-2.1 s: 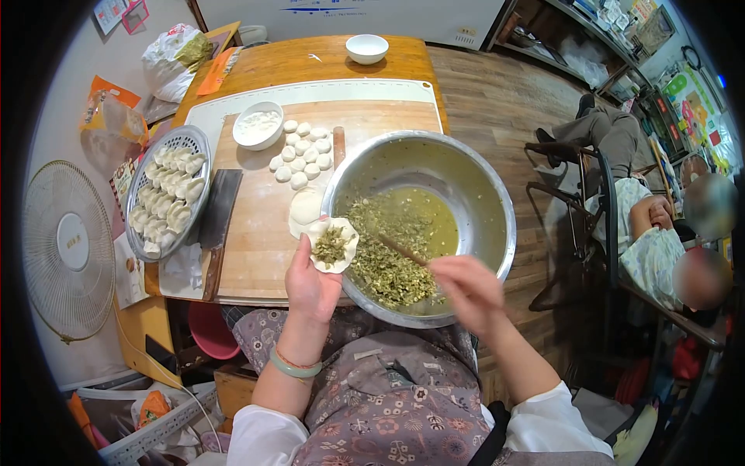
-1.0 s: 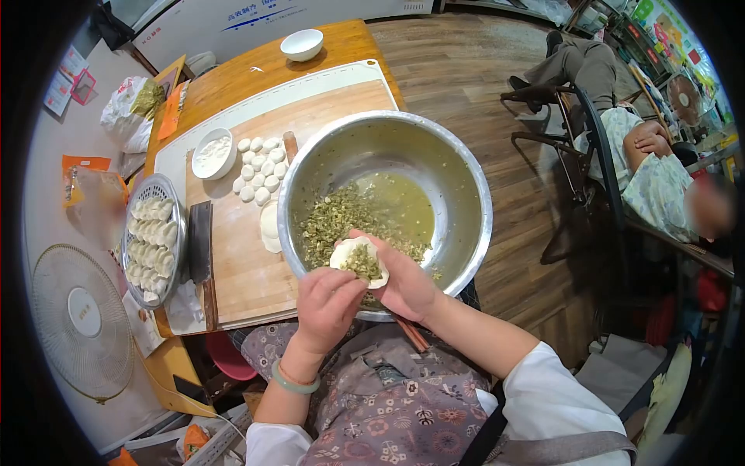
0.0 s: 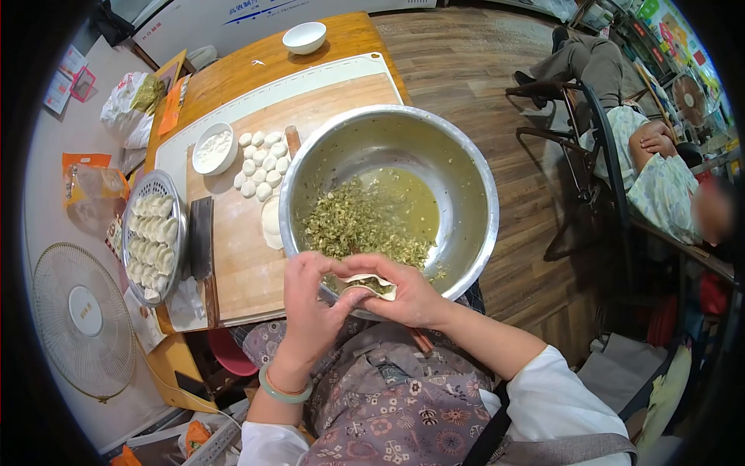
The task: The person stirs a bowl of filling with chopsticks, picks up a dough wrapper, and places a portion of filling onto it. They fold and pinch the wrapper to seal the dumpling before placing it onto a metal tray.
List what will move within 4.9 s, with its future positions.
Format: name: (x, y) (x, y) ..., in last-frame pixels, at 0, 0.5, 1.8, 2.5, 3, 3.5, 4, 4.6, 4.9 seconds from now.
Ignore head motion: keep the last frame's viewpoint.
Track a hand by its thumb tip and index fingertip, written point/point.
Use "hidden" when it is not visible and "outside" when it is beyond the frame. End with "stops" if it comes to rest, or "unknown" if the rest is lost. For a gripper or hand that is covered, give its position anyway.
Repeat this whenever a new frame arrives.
white dumpling wrapper: (369, 287) (362, 273) (362, 280) (356, 281) (352, 281) (359, 314) (354, 305) (343, 272) (334, 274)
left hand: (358, 288)/(348, 274) (351, 280)/(347, 272) (342, 277)/(350, 257) (354, 288)/(367, 286) (322, 266)/(361, 276) (348, 295)/(368, 303) (335, 276)/(360, 277) (353, 305)/(318, 254) (321, 301)/(317, 279)
right hand: (357, 304)/(345, 265) (361, 287)/(354, 250) (354, 297)/(355, 245) (348, 307)/(330, 257) (358, 273)/(346, 249) (348, 300)/(328, 277) (342, 276)/(331, 269) (336, 286)/(325, 241) (334, 297)/(319, 252)

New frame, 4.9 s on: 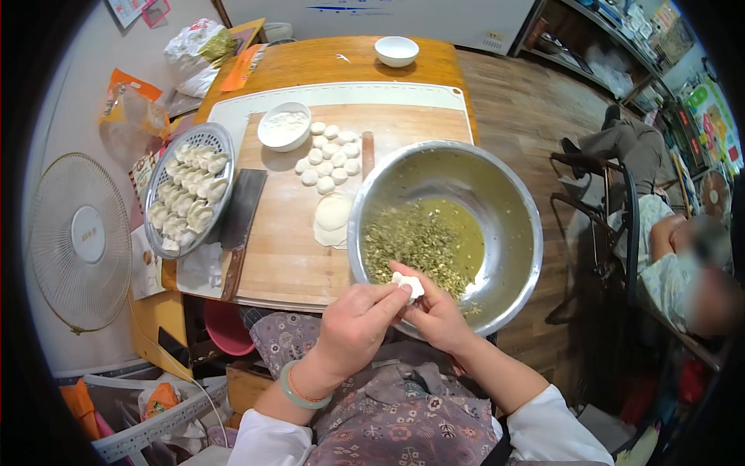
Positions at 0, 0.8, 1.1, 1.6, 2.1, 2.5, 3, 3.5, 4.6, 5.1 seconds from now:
pair of brown wooden chopsticks: (440, 320) (440, 320) (440, 320) (440, 320) (440, 320) (440, 320) (441, 304) (484, 306) (475, 301) (487, 280)
white dumpling wrapper: (406, 287) (257, 153) (228, 123) (159, 239) stops
white dumpling wrapper: (334, 212) (334, 212) (334, 212) (334, 212) (334, 212) (334, 212) (334, 212) (337, 217) (343, 278) (359, 272)
left hand: (393, 309)/(403, 288) (289, 130)/(297, 129) (219, 123)/(224, 118) (149, 238)/(150, 238) (156, 241)/(156, 238) (156, 241)/(151, 225) (325, 202)/(319, 201) (331, 203)/(330, 201) (329, 267)/(340, 254) (332, 259)/(355, 245)
right hand: (398, 307)/(393, 262) (451, 300)/(449, 271) (444, 281)/(440, 257) (399, 300)/(389, 273) (404, 311)/(392, 287) (447, 302)/(434, 284) (442, 325)/(432, 314) (477, 310)/(471, 297) (462, 311)/(453, 301) (490, 281)/(480, 268)

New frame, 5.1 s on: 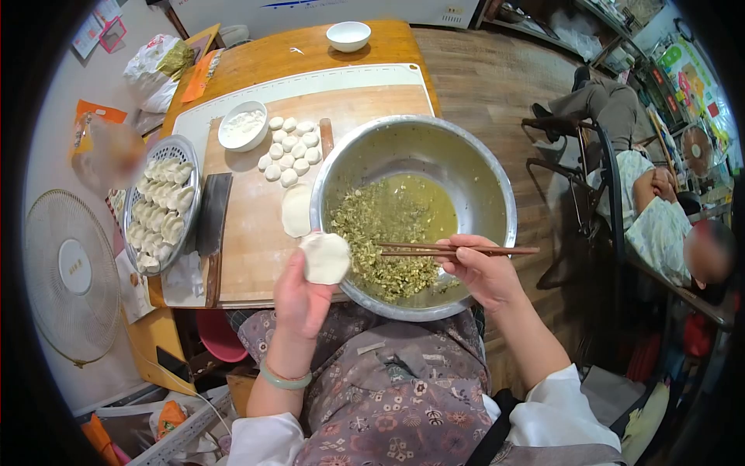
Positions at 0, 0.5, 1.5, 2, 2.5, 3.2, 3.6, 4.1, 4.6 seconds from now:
pair of brown wooden chopsticks: (456, 250) (408, 289) (433, 278) (439, 268) (440, 266) (395, 310) (454, 329) stops
white dumpling wrapper: (325, 259) (347, 243) (344, 246) (340, 248) (337, 251) (341, 255) (361, 257) (352, 256) (386, 253)
left hand: (296, 249)/(317, 232) (324, 236)/(342, 219) (317, 239)/(340, 220) unknown
right hand: (459, 251)/(447, 238) (434, 320)/(421, 315) (444, 276)/(431, 262) (431, 267)/(423, 259) (456, 265)/(445, 252) (402, 301)/(386, 289) (393, 268)/(392, 259) (393, 245)/(375, 243) (428, 229)/(381, 224)

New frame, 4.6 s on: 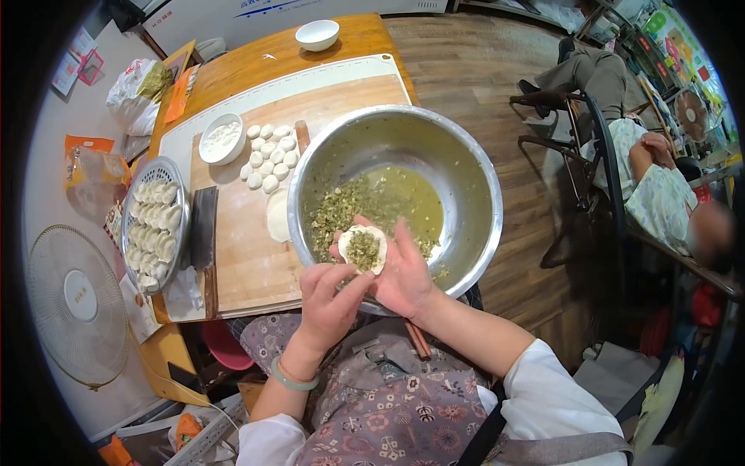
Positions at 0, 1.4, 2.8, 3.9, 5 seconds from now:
white dumpling wrapper: (363, 249) (362, 280) (352, 272) (366, 286) (353, 293)
left hand: (358, 288)/(364, 270) (352, 285)/(340, 266) (361, 287)/(320, 235) (341, 276)/(355, 298) (339, 278)/(363, 296)
right hand: (402, 221)/(355, 221) (347, 297)/(341, 250) (352, 279)/(343, 256) (346, 298)/(330, 258) (354, 280)/(338, 264)

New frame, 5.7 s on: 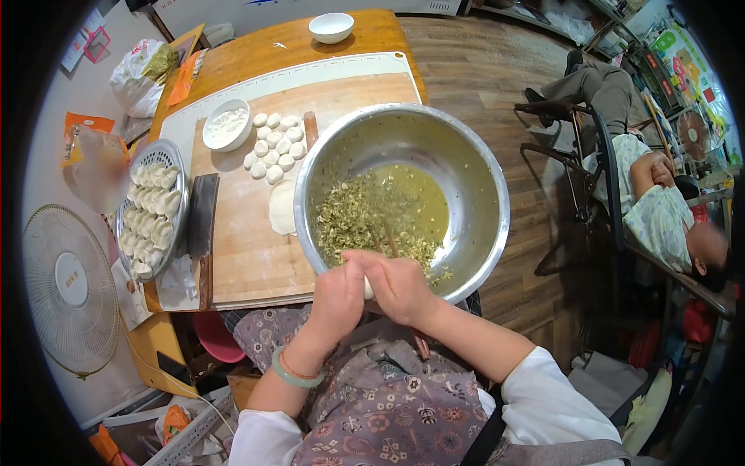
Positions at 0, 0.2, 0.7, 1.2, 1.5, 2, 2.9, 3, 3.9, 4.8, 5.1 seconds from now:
pair of brown wooden chopsticks: (419, 338) (419, 338) (419, 338) (419, 338) (419, 338) (419, 338) hidden hidden (398, 297) (430, 265) (419, 246)
white dumpling wrapper: (367, 288) (350, 272) (358, 270) (329, 257) (210, 127) (216, 123) (127, 264) stops
white dumpling wrapper: (282, 206) (282, 206) (282, 206) (282, 206) (282, 206) (282, 206) (282, 206) (282, 206) (290, 209) (239, 265) (237, 285)
left hand: (357, 260)/(370, 270) (334, 256)/(365, 254) (379, 302)/(346, 233) (308, 275)/(316, 256) (206, 128)/(205, 126) (207, 132)/(207, 130) (125, 263)/(124, 261) (125, 262)/(123, 260) (285, 208)/(282, 203) (224, 275)/(224, 248) (207, 297)/(208, 275)
right hand: (366, 266)/(355, 250) (365, 274)/(367, 219) (357, 282)/(344, 254) (341, 286)/(331, 249) (370, 263)/(365, 225) (378, 243)/(371, 217) (341, 293)/(323, 270) (337, 295)/(319, 275) (416, 297)/(400, 287) (407, 261)/(398, 251) (407, 243)/(394, 236)

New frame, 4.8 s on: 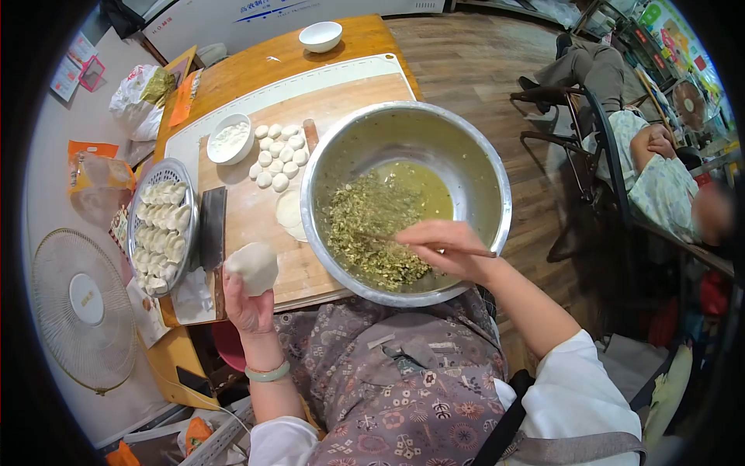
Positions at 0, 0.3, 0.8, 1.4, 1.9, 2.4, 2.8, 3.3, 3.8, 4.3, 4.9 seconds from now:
pair of brown wooden chopsticks: (431, 245) (421, 229) (405, 224) (413, 198) (407, 254) (393, 271) (402, 274) stops
white dumpling wrapper: (251, 268) (250, 287) (292, 277) (293, 253) (352, 224) (330, 224) (348, 230) (376, 230) (373, 228) (367, 234) (370, 250)
left hand: (237, 278)/(236, 253) (222, 300)/(222, 279) (267, 272)/(276, 256) (270, 244)/(283, 229) (328, 214)/(345, 199) (301, 215)/(318, 197) (307, 216)/(342, 196) (387, 256)/(374, 210) (362, 258)/(358, 242) (349, 251)/(345, 238) (356, 265)/(353, 246)
right hand: (413, 250)/(403, 240) (412, 234)/(399, 227) (395, 234)/(384, 227) (408, 210)/(399, 205) (414, 275)/(396, 267) (401, 276)/(388, 268) (389, 207)/(364, 208) (406, 198)/(360, 201) (412, 196)/(364, 199) (359, 261)/(350, 211) (359, 268)/(348, 233)

